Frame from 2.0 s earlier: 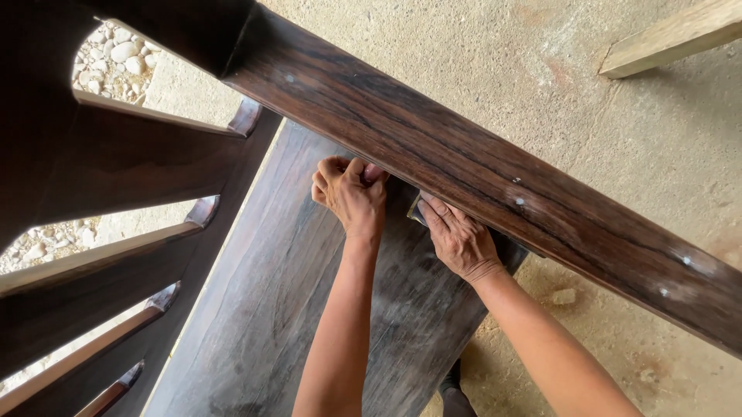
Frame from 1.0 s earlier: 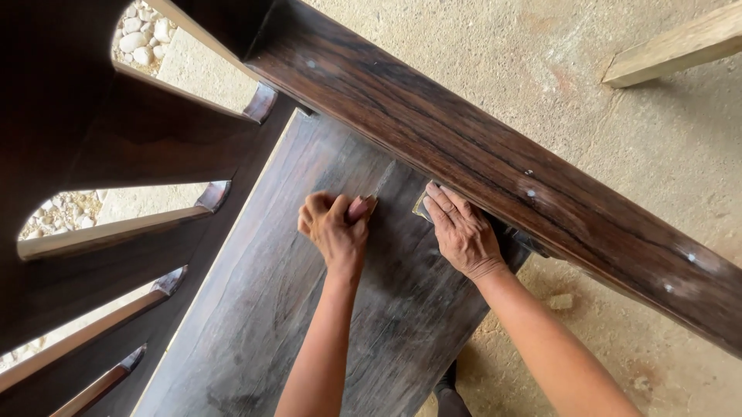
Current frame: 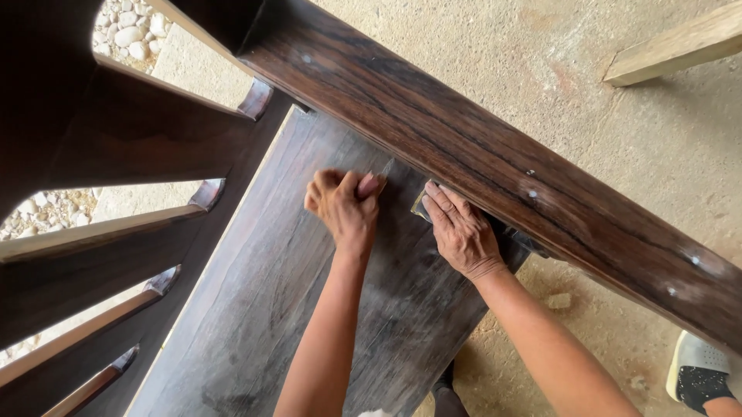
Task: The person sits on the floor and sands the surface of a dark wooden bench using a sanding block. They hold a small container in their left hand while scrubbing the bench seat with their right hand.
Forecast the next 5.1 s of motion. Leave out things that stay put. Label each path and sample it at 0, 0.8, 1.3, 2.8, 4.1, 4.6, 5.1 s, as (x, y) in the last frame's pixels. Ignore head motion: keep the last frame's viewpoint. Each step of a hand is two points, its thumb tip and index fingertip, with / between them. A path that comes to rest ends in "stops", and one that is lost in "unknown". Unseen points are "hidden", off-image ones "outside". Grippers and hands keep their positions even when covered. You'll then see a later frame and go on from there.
small reddish-brown block with brown sandpaper: (369, 185) (368, 186) (377, 169) (339, 227) (336, 233) (337, 229) (346, 211)
left hand: (378, 177)/(364, 184) (372, 185)/(361, 186) (380, 167)/(366, 171) (344, 221)/(341, 218) (343, 226)/(333, 225) (347, 224)/(335, 227) (347, 212)/(341, 209)

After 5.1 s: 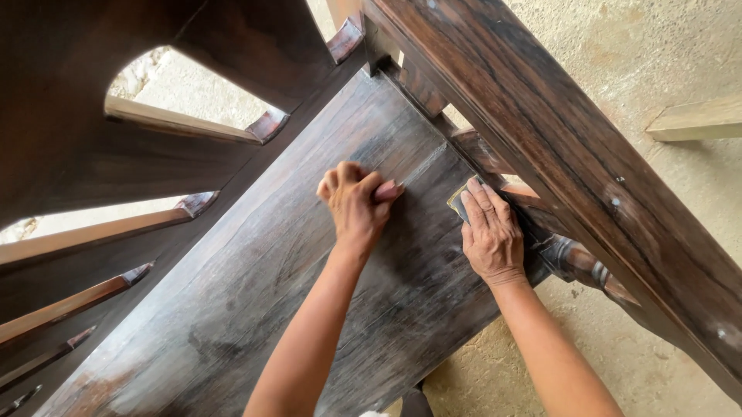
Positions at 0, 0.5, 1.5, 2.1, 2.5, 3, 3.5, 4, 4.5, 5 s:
small reddish-brown block with brown sandpaper: (386, 191) (386, 195) (424, 159) (408, 159) (421, 139) (297, 308) (291, 314) (290, 316) (288, 313) (289, 309)
grey folded sanding pad: (464, 203) (466, 204) (464, 203) (456, 200) (453, 205) (359, 269) (406, 191) (427, 180) (420, 182) (412, 183)
left hand: (387, 192)/(382, 188) (393, 193)/(380, 196) (421, 166)/(413, 161) (419, 156)/(406, 156) (429, 151)/(417, 142) (308, 297)/(306, 311) (297, 303)/(296, 306) (297, 305)/(295, 310) (295, 302)/(295, 305) (297, 298)/(297, 300)
right hand: (468, 223)/(465, 191) (469, 223)/(467, 192) (469, 221)/(464, 194) (462, 213)/(462, 189) (460, 216)/(459, 197) (372, 268)/(358, 261) (405, 198)/(401, 188) (435, 190)/(432, 173) (425, 192)/(420, 175) (422, 188)/(412, 167)

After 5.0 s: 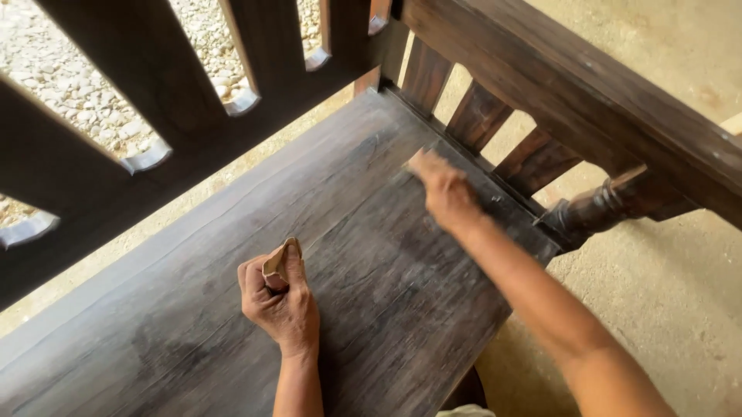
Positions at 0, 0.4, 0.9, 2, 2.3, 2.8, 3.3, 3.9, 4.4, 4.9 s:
small reddish-brown block with brown sandpaper: (277, 263) (275, 264) (272, 263) (375, 209) (417, 141) (409, 139) (401, 146) (417, 135) (405, 142) (412, 134)
grey folded sanding pad: (417, 166) (341, 258) (525, 244) (485, 178) (488, 173) (483, 172) stops
left hand: (292, 243)/(290, 252) (292, 243)/(289, 255) (289, 246)/(285, 262) (385, 207)/(377, 203) (423, 143)/(416, 142) (415, 143)/(407, 142) (415, 138)/(407, 144) (424, 138)/(415, 137) stops
right hand: (429, 169)/(417, 149) (353, 254)/(337, 231) (530, 262)/(528, 233) (491, 187)/(486, 171) (495, 185)/(489, 167) stops

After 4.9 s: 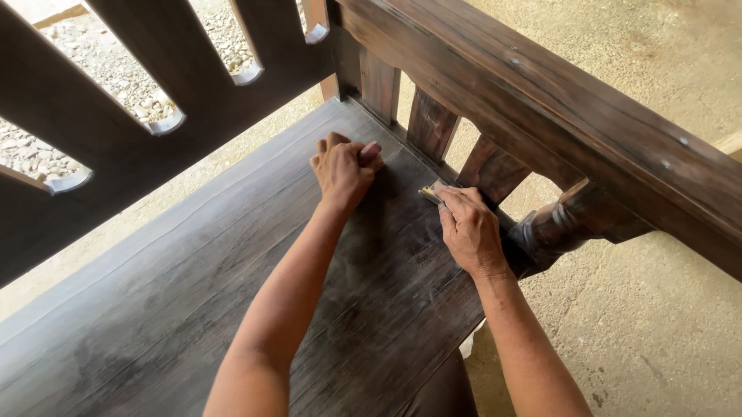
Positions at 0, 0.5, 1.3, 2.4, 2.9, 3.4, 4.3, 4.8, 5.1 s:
small reddish-brown block with brown sandpaper: (370, 153) (376, 150) (384, 137) (186, 269) (178, 265) (156, 263) (151, 262) stops
grey folded sanding pad: (432, 193) (432, 193) (431, 192) (344, 200) (357, 184) (275, 245) (396, 148) (429, 189) (332, 220)
left hand: (378, 157)/(372, 155) (382, 153)/(376, 151) (389, 147)/(377, 143) (199, 251)/(197, 265) (192, 248)/(192, 276) (177, 242)/(174, 284) (165, 239)/(169, 262) (165, 239)/(169, 275) (166, 241)/(168, 271)
right hand: (442, 204)/(438, 184) (440, 206)/(436, 185) (440, 204)/(435, 185) (348, 207)/(344, 188) (361, 185)/(357, 174) (292, 252)/(280, 225) (408, 160)/(398, 142) (436, 200)/(426, 176) (345, 213)/(340, 191)

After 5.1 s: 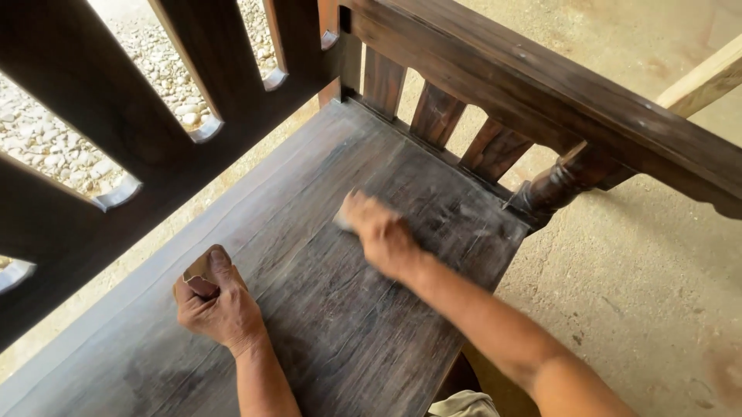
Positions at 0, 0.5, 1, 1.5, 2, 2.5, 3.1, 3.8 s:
small reddish-brown block with brown sandpaper: (202, 276) (204, 277) (205, 278) (207, 275) (201, 280) (158, 318) outside outside
grey folded sanding pad: (351, 215) (327, 237) (282, 226) (252, 215) (415, 165) (365, 270) outside outside
left hand: (214, 250)/(220, 279) (216, 255)/(221, 271) (217, 254)/(216, 261) (220, 252)/(219, 263) (210, 255)/(214, 270) (156, 303)/(158, 329) outside outside
right hand: (364, 206)/(354, 188) (343, 228)/(326, 210) (308, 213)/(289, 194) (276, 207)/(264, 204) (415, 175)/(405, 155) (385, 276)/(363, 262) (243, 414)/(201, 405) outside

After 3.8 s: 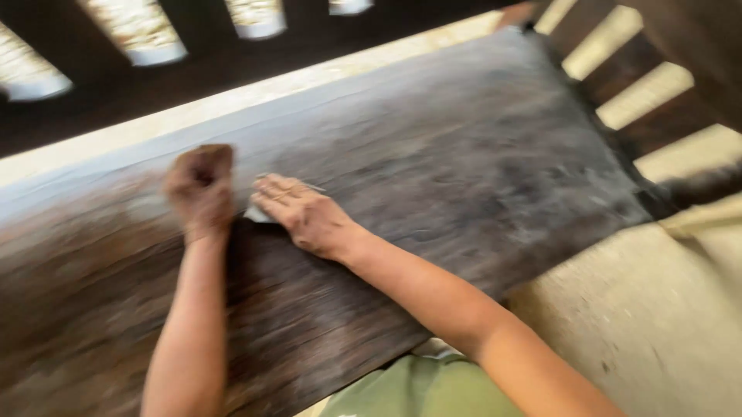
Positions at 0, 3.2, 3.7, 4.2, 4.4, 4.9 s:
small reddish-brown block with brown sandpaper: (208, 163) (187, 160) (220, 183) stops
grey folded sanding pad: (265, 204) (443, 295) (403, 294) (458, 231) (380, 267) (418, 198)
left hand: (220, 151)/(210, 171) (184, 169)/(177, 162) (238, 174)/(217, 204) (235, 172)/(222, 188) (236, 172)/(224, 187) (238, 172)/(224, 196)
right hand: (291, 207)/(264, 186) (465, 292)/(449, 274) (422, 297)/(392, 294) (469, 243)/(442, 232) (402, 270)/(371, 270) (447, 201)/(419, 191)

